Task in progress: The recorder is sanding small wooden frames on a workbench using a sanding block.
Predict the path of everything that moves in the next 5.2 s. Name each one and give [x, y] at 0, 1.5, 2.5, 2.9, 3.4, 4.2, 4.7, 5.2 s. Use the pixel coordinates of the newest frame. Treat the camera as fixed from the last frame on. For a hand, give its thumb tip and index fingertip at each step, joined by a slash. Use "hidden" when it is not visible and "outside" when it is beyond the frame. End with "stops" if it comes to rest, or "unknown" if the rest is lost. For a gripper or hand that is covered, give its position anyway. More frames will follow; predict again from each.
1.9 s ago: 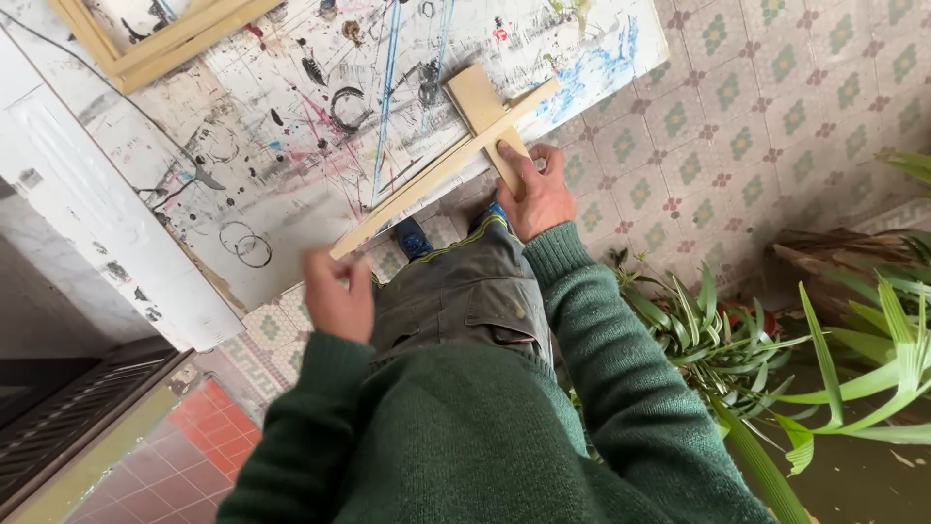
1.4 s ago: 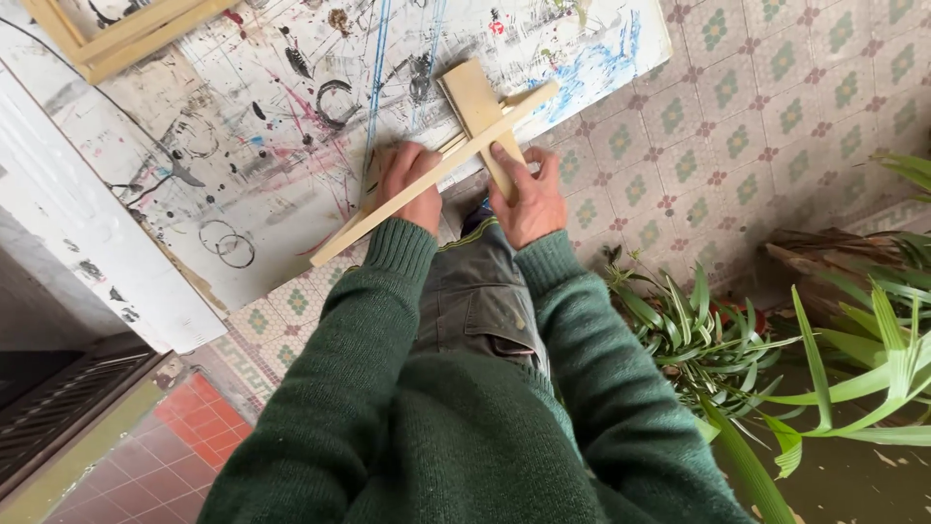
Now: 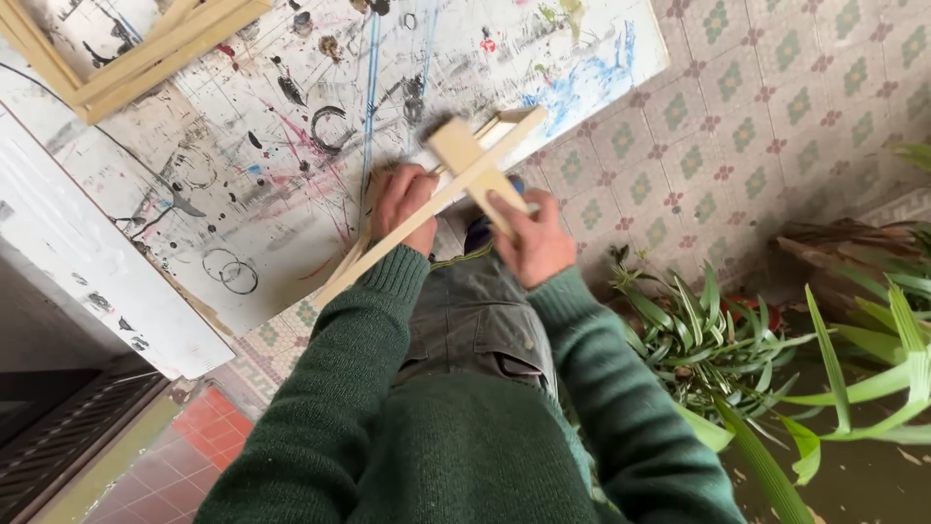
wooden sanding block: [477, 175] [474, 117] [456, 133] [472, 149] [480, 149] [414, 208] [422, 192] [354, 249]
small rectangular wooden frame: [433, 196] [441, 190] [425, 184] [430, 185] [407, 153] [360, 142] [353, 152] [349, 136]
left hand: [424, 192]/[432, 181] [419, 266]/[420, 252] [344, 256]/[338, 255] [337, 253]/[336, 252] [332, 233]/[325, 231] [312, 223]/[305, 209] [301, 218]/[299, 202] [301, 214]/[303, 202]
right hand: [496, 232]/[494, 197] [488, 185]/[489, 138] [469, 184]/[472, 153] [474, 222]/[478, 183] [490, 209]/[489, 172] [445, 260]/[439, 225] [437, 243]/[435, 211] [376, 303]/[372, 273]

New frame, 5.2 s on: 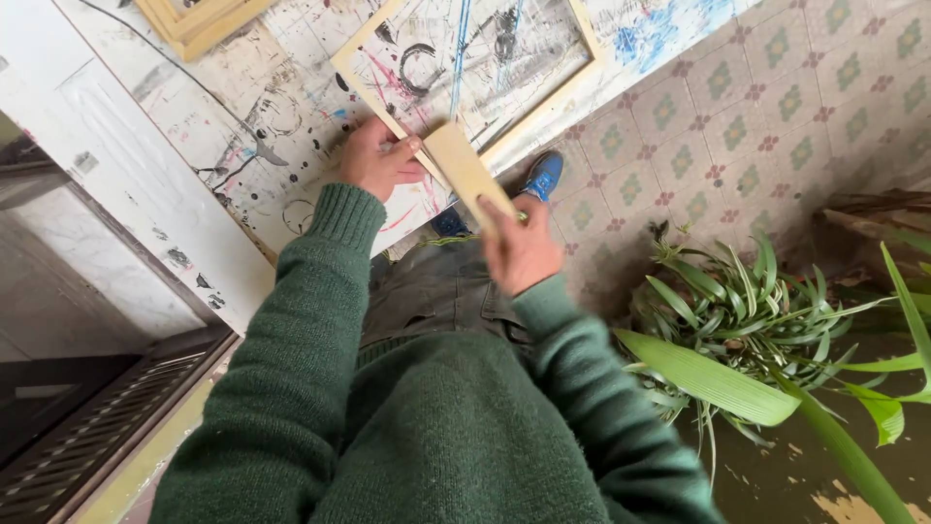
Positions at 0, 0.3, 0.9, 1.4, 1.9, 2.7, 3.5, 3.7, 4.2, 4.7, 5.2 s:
wooden sanding block: [468, 178] [517, 120] [525, 145] [628, 219] [655, 236] [568, 85] [572, 92] [490, 138] [509, 157] [545, 151] [573, 129]
small rectangular wooden frame: [468, 61] [467, 61] [472, 58] [490, 59] [522, 49] [582, 112] [588, 106] [585, 109] [588, 113] [587, 114] [597, 118]
left hand: [414, 144]/[413, 135] [417, 143]/[414, 135] [422, 137]/[419, 131] [428, 112]/[401, 126] [436, 21]/[432, 8] [488, 180]/[484, 174] [472, 195]/[484, 175] [470, 195]/[484, 173] [472, 197]/[484, 181] [477, 196]/[485, 181] [480, 191]/[486, 181]
right hand: [487, 235]/[487, 200] [534, 181]/[529, 144] [561, 195]/[560, 156] [636, 268]/[645, 230] [658, 287]/[670, 251] [575, 154]/[582, 117] [569, 154]/[580, 125] [520, 195]/[519, 155] [530, 211]/[531, 181] [568, 211]/[565, 176] [587, 186]/[590, 154]

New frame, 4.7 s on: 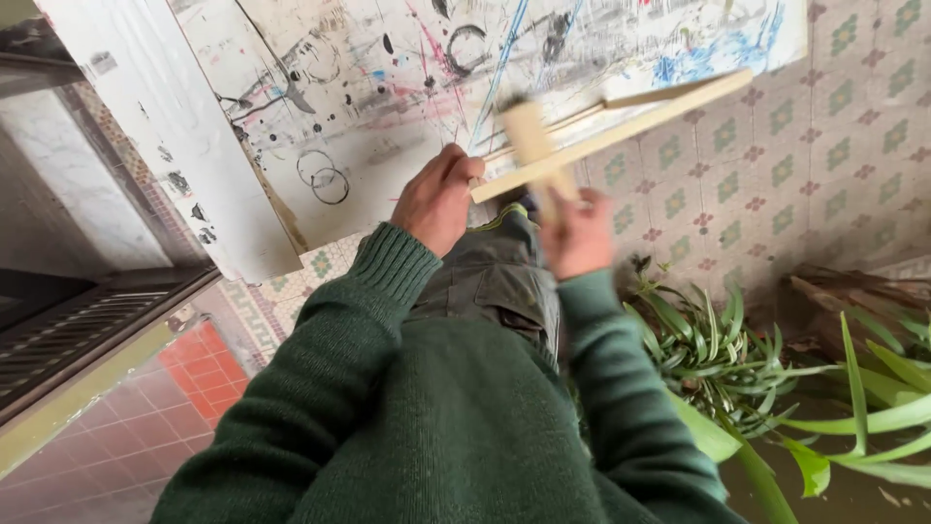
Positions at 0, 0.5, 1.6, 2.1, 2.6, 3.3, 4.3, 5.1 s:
wooden sanding block: [540, 160] [570, 146] [498, 131] [488, 152] [517, 163] [520, 103] [495, 168] [486, 151]
small rectangular wooden frame: [588, 132] [596, 139] [591, 135] [592, 129] [589, 128] [583, 129] [472, 47] [470, 50]
left hand: [466, 187]/[477, 174] [470, 183]/[479, 174] [472, 187]/[479, 180] [469, 186]/[477, 175] [470, 192]/[478, 179] [467, 189]/[475, 178] [422, 103]/[415, 76] [420, 100]/[412, 75]
right hand: [548, 223]/[553, 188] [571, 202]/[581, 173] [512, 193]/[527, 155] [500, 207]/[509, 171] [534, 220]/[537, 193] [526, 170]/[536, 135] [516, 219]/[514, 185] [493, 211]/[503, 177]

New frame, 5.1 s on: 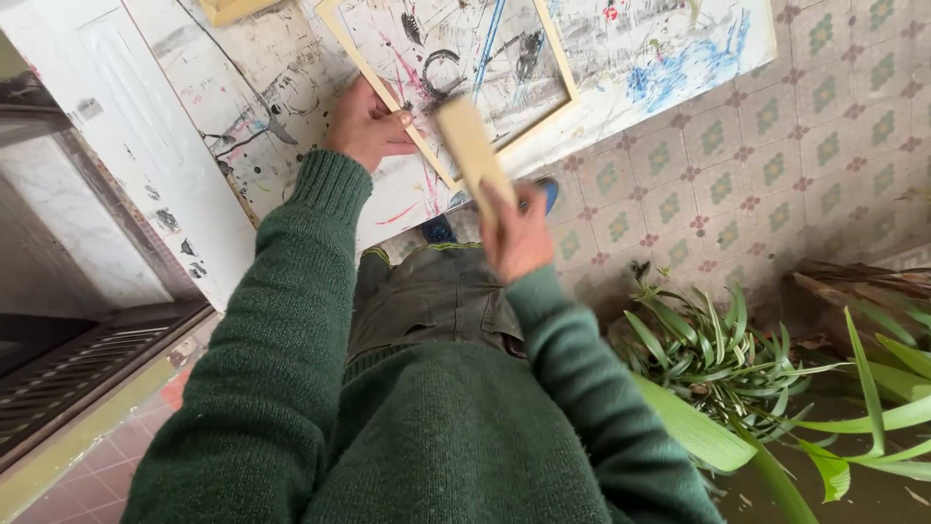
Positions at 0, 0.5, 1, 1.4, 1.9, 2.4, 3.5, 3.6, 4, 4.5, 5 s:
wooden sanding block: [474, 157] [511, 126] [577, 122] [565, 125] [554, 100] [570, 117] [551, 152] [577, 122] [573, 149] [570, 133] [570, 106]
small rectangular wooden frame: [451, 61] [497, 57] [499, 59] [492, 61] [501, 63] [539, 174] [541, 167] stops
left hand: [405, 113]/[396, 89] [430, 123]/[423, 96] [439, 127]/[432, 107] [438, 120]/[428, 102] [451, 135]/[442, 124] [482, 190]/[481, 174] [485, 178]/[483, 168] stops
right hand: [486, 217]/[493, 181] [511, 187]/[518, 150] [593, 176]/[583, 145] [606, 169]/[590, 140] [578, 154]/[570, 115] [586, 175]/[587, 140] [566, 209]/[573, 171] [576, 185]/[588, 148] [574, 205]/[585, 176] [572, 195]/[578, 161] [568, 176]/[581, 137]

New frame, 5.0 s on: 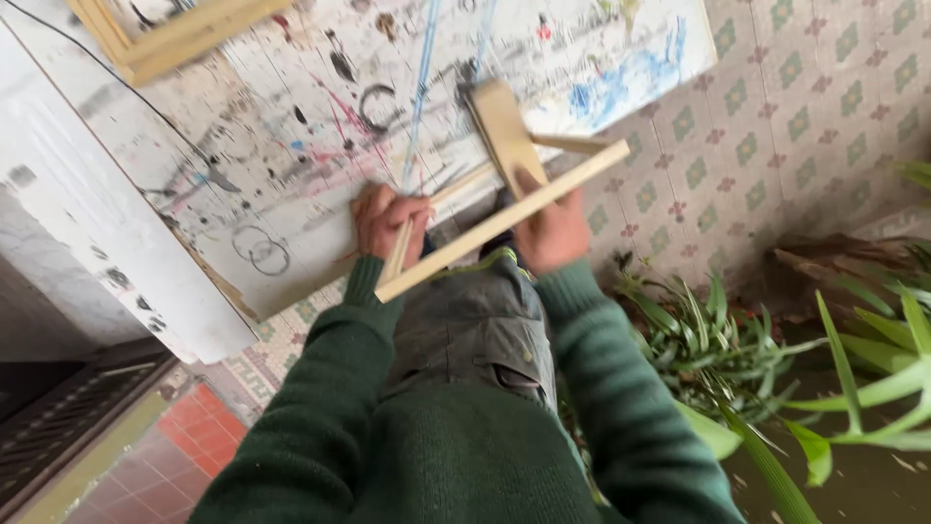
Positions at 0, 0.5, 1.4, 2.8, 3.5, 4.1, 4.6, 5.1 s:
wooden sanding block: [509, 140] [465, 138] [617, 220] [627, 341] [660, 348] stops
small rectangular wooden frame: [484, 198] [482, 195] [405, 96] [643, 285] [496, 300] [530, 321] [501, 328] [493, 313]
left hand: [430, 215]/[426, 207] [429, 215]/[424, 213] [424, 225]/[421, 220] [557, 272]/[555, 252] [354, 329]/[394, 283] [444, 348]/[439, 354] [388, 377]/[385, 386] [375, 376]/[374, 377]
right hand: [515, 208]/[523, 170] [481, 216]/[484, 181] [612, 263]/[639, 225] [607, 296]/[596, 225] [799, 286]/[717, 191] [643, 285]/[639, 241] [655, 264]/[643, 224] [682, 226]/[663, 200]

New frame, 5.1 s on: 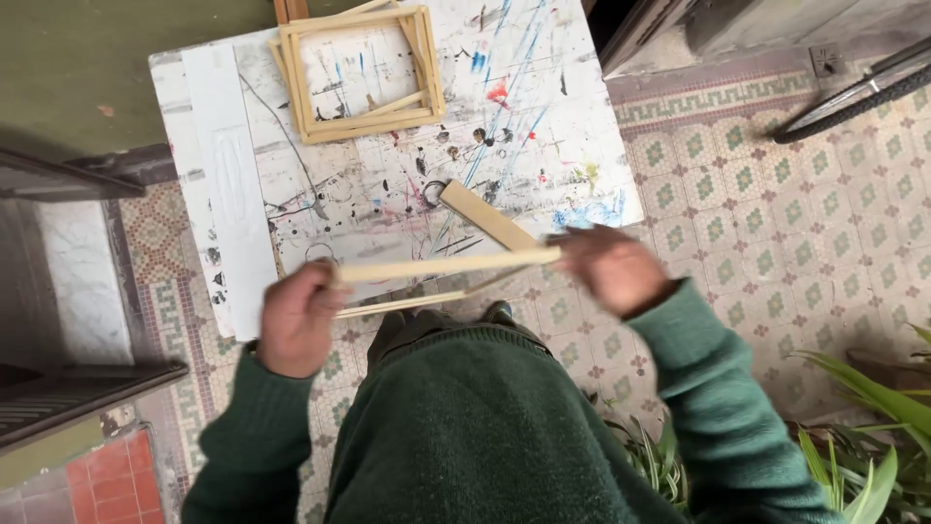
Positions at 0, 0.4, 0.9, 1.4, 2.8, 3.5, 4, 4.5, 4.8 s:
small rectangular wooden frame: [433, 284] [459, 259] [460, 294] [449, 292] [469, 282] [451, 288] [469, 276] [480, 221] [485, 217]
left hand: [349, 289]/[346, 297] [338, 262]/[297, 216] [433, 305]/[413, 299] [436, 288]/[422, 284] [373, 276]/[369, 282] [479, 295]/[466, 279] [408, 278]/[401, 280] [387, 230]/[401, 209] [393, 234]/[411, 208]
right hand: [561, 258]/[554, 248] [543, 262]/[539, 272] [531, 287]/[530, 240] [483, 315]/[477, 244] [565, 268]/[558, 255] [504, 297]/[509, 281] [528, 273]/[523, 256] [554, 230]/[547, 220] [550, 228]/[546, 215]

